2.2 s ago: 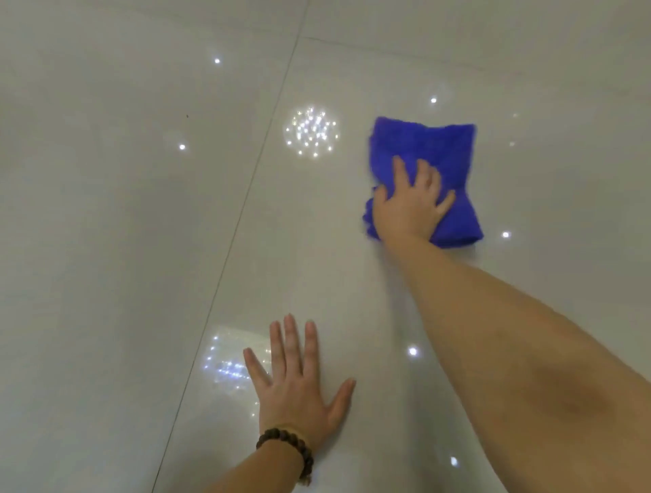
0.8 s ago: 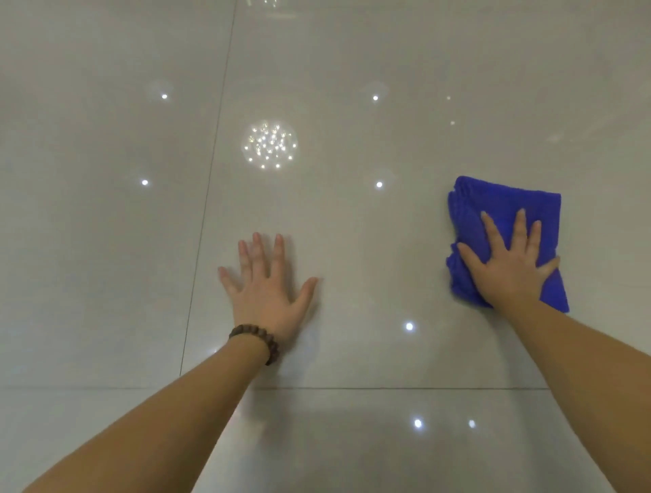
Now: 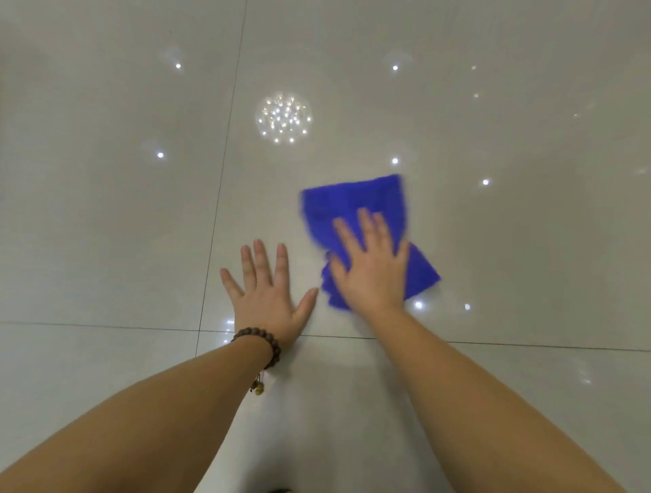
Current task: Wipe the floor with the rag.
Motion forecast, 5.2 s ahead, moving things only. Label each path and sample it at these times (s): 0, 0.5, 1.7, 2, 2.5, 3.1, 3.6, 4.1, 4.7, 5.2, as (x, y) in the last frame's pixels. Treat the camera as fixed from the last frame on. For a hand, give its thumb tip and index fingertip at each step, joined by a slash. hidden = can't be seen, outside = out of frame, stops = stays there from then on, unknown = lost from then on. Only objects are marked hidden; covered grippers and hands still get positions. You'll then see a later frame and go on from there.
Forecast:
blue rag: (364, 241) (352, 273) outside (539, 326) (518, 321) (626, 351) (605, 402) outside outside outside
left hand: (311, 284)/(276, 243) (302, 281)/(278, 245) (489, 377)/(425, 337) (490, 378)/(425, 336) (486, 376)/(423, 335) (491, 379)/(426, 336) (491, 380)/(427, 339) (489, 379)/(427, 338) (493, 383)/(429, 338) outside/(464, 413)
right hand: (337, 253)/(345, 221) (327, 298)/(327, 262) outside (520, 351)/(514, 311) (498, 351)/(492, 310) (591, 372)/(588, 331) (576, 418)/(583, 376) outside outside/(629, 463) outside

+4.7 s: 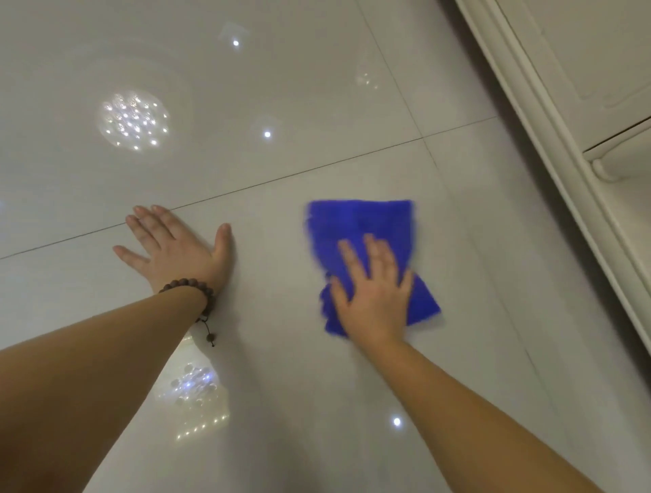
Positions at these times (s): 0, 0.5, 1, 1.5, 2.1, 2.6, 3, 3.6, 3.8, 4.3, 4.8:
blue rag: (368, 264) (456, 296) (509, 339) (456, 399) (153, 471) (79, 363) (330, 237) (59, 242) outside (118, 399) (170, 474)
left hand: (223, 226)/(153, 210) (264, 300)/(202, 262) (281, 348)/(224, 306) (255, 363)/(205, 311) (54, 422)/outside (52, 425)/outside (44, 426)/outside (44, 429)/outside (13, 446)/outside (46, 430)/outside (40, 438)/outside
right hand: (336, 279)/(347, 246) (417, 294)/(442, 268) (473, 328)/(504, 314) (413, 390)/(440, 363) outside/(117, 487) (70, 411)/(47, 369) (298, 237)/(338, 223) (18, 271)/(31, 227) outside (112, 441)/(98, 397) outside/(150, 459)

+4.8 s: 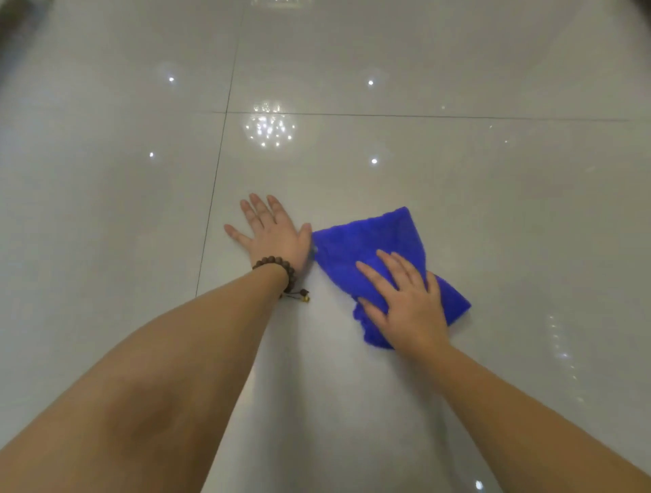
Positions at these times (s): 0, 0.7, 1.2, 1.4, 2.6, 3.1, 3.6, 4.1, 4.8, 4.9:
blue rag: (384, 275) (509, 298) (529, 350) (393, 376) (508, 275) outside outside outside outside outside
left hand: (302, 221)/(268, 196) (294, 302)/(266, 265) (292, 304)/(268, 266) (292, 305)/(268, 266) (499, 370)/(446, 333) (503, 373)/(452, 333) (503, 373)/(455, 332) (502, 371)/(457, 333) (493, 370)/(449, 331) (488, 376)/(452, 335)
right hand: (365, 298)/(367, 264) (467, 291)/(493, 272) (485, 337)/(513, 320) (364, 401)/(371, 357) (490, 305)/(488, 265) (644, 285)/outside outside outside outside outside

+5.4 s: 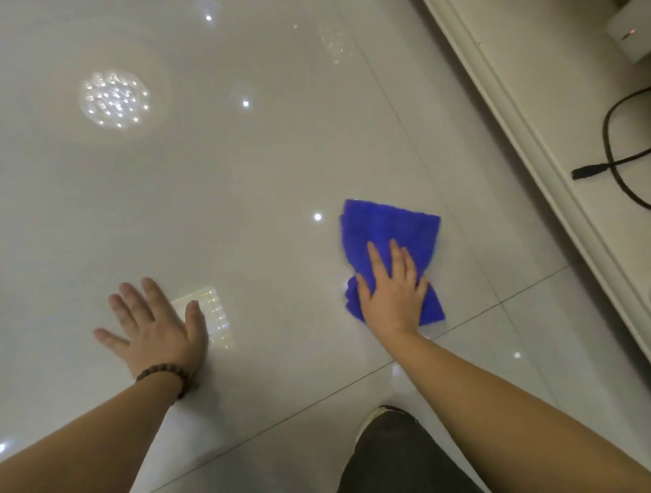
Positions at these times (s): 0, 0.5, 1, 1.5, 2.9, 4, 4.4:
blue rag: (393, 260) (394, 294) (399, 294) (211, 350) outside (188, 355) (245, 443)
left hand: (192, 304)/(146, 286) (175, 314)/(148, 283) (118, 342)/(70, 316) (66, 386)/(12, 370) (71, 383)/(20, 371) (68, 385)/(8, 371) (74, 396)/(22, 371)
right hand: (361, 273)/(376, 244) (368, 317)/(374, 277) (365, 286)/(383, 252) (197, 375)/(169, 346) outside (193, 385)/(154, 378) (249, 470)/(212, 459)

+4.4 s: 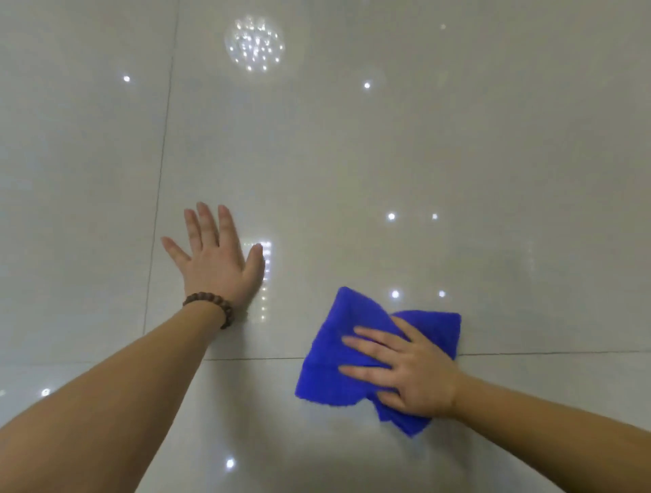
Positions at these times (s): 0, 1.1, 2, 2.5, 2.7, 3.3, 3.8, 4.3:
blue rag: (377, 358) (624, 343) outside (475, 466) (439, 292) (305, 295) (199, 315) (311, 298)
left hand: (257, 245)/(220, 207) (413, 318)/(394, 260) (411, 320)/(392, 260) (296, 382)/(247, 334) (292, 382)/(246, 330) (189, 426)/(101, 409) (210, 444)/(95, 409) (211, 446)/(100, 408)
right hand: (373, 384)/(344, 357) (589, 332)/(609, 309) outside (439, 475)/(445, 429) (410, 305)/(416, 272) (277, 318)/(274, 283) (175, 346)/(164, 310) (284, 323)/(280, 288)

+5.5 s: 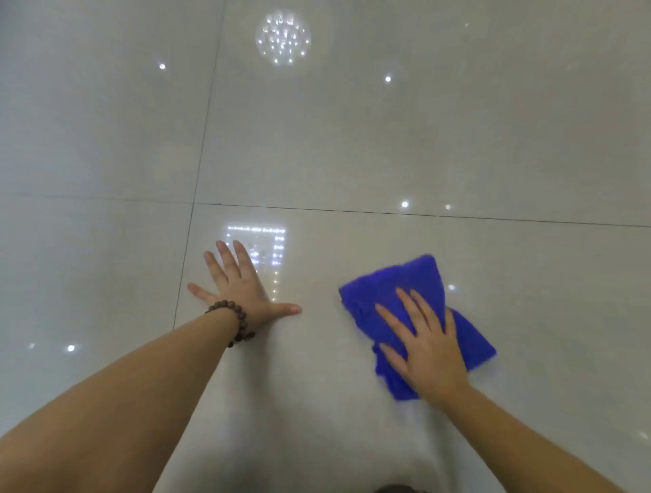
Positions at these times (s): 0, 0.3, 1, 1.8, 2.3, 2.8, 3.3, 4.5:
blue rag: (412, 325) (517, 265) (593, 283) (596, 352) (342, 352) (280, 187) (256, 170) (321, 339)
left hand: (306, 308)/(234, 241) (320, 298)/(253, 245) (475, 351)/(424, 265) (458, 345)/(420, 267) (260, 332)/(174, 296) (257, 340)/(172, 298) (178, 364)/(63, 380) (165, 386)/(73, 388)
right hand: (382, 341)/(384, 303) (483, 267)/(494, 239) (562, 286)/(569, 260) (562, 346)/(575, 319) (323, 378)/(314, 340) (254, 200)/(255, 172) (226, 183)/(231, 155) (302, 355)/(299, 325)

